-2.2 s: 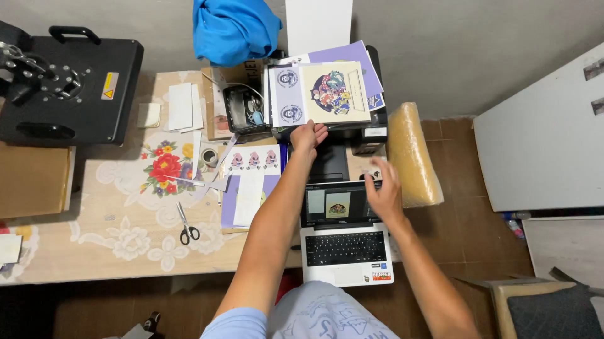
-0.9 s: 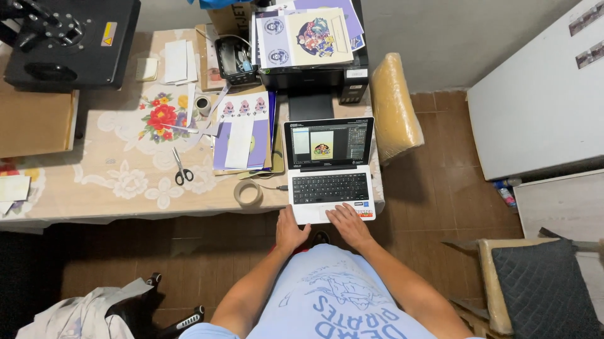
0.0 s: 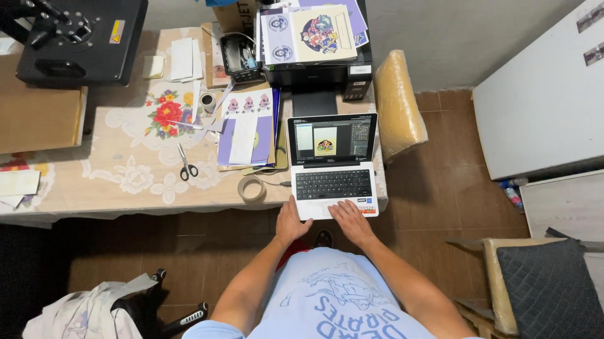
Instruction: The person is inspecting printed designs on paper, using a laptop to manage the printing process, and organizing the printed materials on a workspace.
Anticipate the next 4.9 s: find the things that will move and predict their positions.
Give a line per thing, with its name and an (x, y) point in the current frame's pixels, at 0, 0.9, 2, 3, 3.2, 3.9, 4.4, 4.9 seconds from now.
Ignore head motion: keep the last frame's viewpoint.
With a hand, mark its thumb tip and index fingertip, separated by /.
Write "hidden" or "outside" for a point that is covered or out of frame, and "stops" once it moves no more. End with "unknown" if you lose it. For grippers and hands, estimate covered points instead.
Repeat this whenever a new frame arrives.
left hand: (313, 220)/(291, 195) (289, 207)/(279, 193) (284, 201)/(280, 195) (283, 195)/(279, 195) stops

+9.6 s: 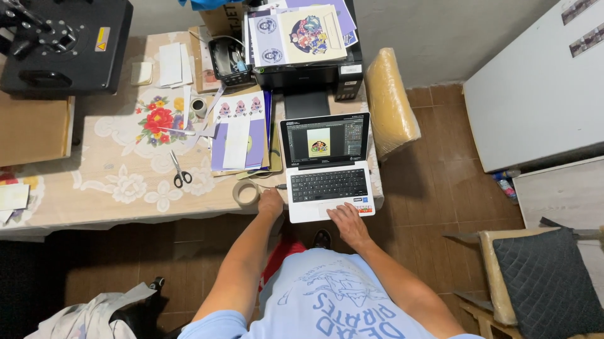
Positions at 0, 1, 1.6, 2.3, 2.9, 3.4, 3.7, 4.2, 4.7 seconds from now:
left hand: (276, 195)/(274, 195) (277, 198)/(274, 195) (294, 199)/(290, 207) (298, 199)/(293, 208) (297, 196)/(293, 205) (293, 196)/(291, 204) (295, 195)/(289, 205) stops

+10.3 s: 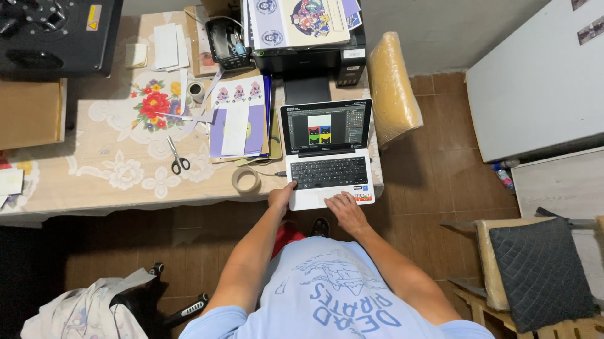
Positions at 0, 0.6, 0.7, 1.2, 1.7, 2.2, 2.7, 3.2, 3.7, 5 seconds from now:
left hand: (298, 182)/(284, 193) (293, 182)/(283, 193) (294, 184)/(283, 195) (292, 183)/(285, 192) (281, 183)/(278, 189) (279, 183)/(272, 183) stops

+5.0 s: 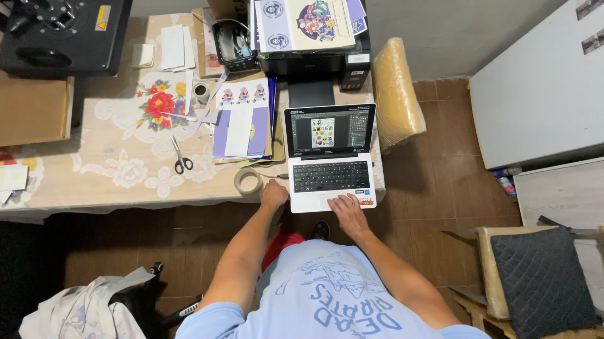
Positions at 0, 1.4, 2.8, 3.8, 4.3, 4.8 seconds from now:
right hand: (336, 209)/(326, 200) (338, 209)/(328, 199) (338, 208)/(329, 200) (340, 210)/(332, 199) (340, 209)/(332, 198) (332, 203)/(332, 188)

